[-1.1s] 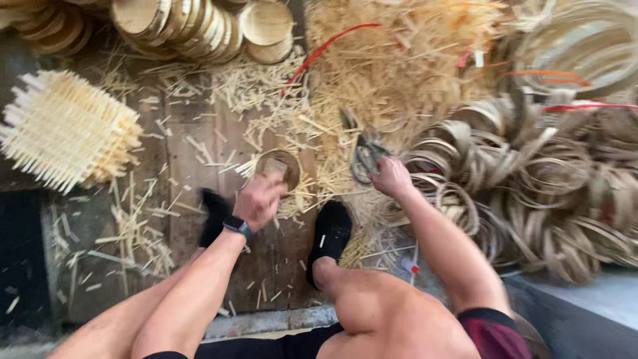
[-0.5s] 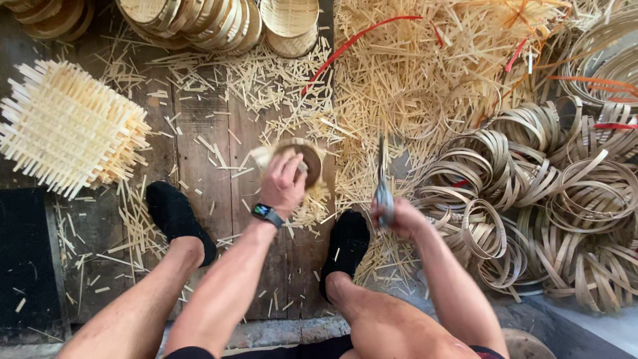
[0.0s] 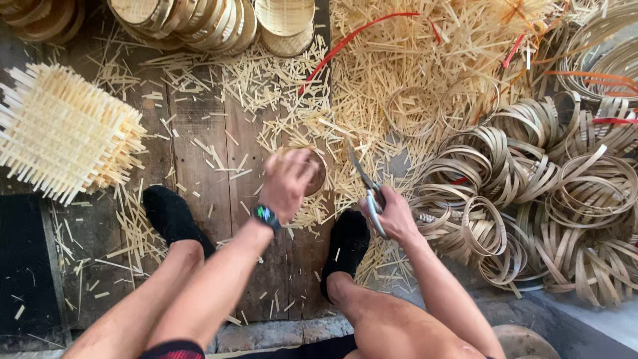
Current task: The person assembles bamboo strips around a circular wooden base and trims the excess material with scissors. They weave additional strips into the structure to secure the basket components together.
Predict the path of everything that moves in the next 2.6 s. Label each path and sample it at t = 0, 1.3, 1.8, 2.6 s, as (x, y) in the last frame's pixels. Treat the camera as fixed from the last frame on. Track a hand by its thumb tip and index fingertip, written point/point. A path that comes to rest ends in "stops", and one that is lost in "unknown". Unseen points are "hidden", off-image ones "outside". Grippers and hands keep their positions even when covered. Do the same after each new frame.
metal scissors: (369, 191) (355, 171) (350, 168) (346, 169)
right hand: (360, 202)/(378, 204) (373, 170)/(381, 164) (370, 174)/(378, 162) (357, 180)/(373, 163)

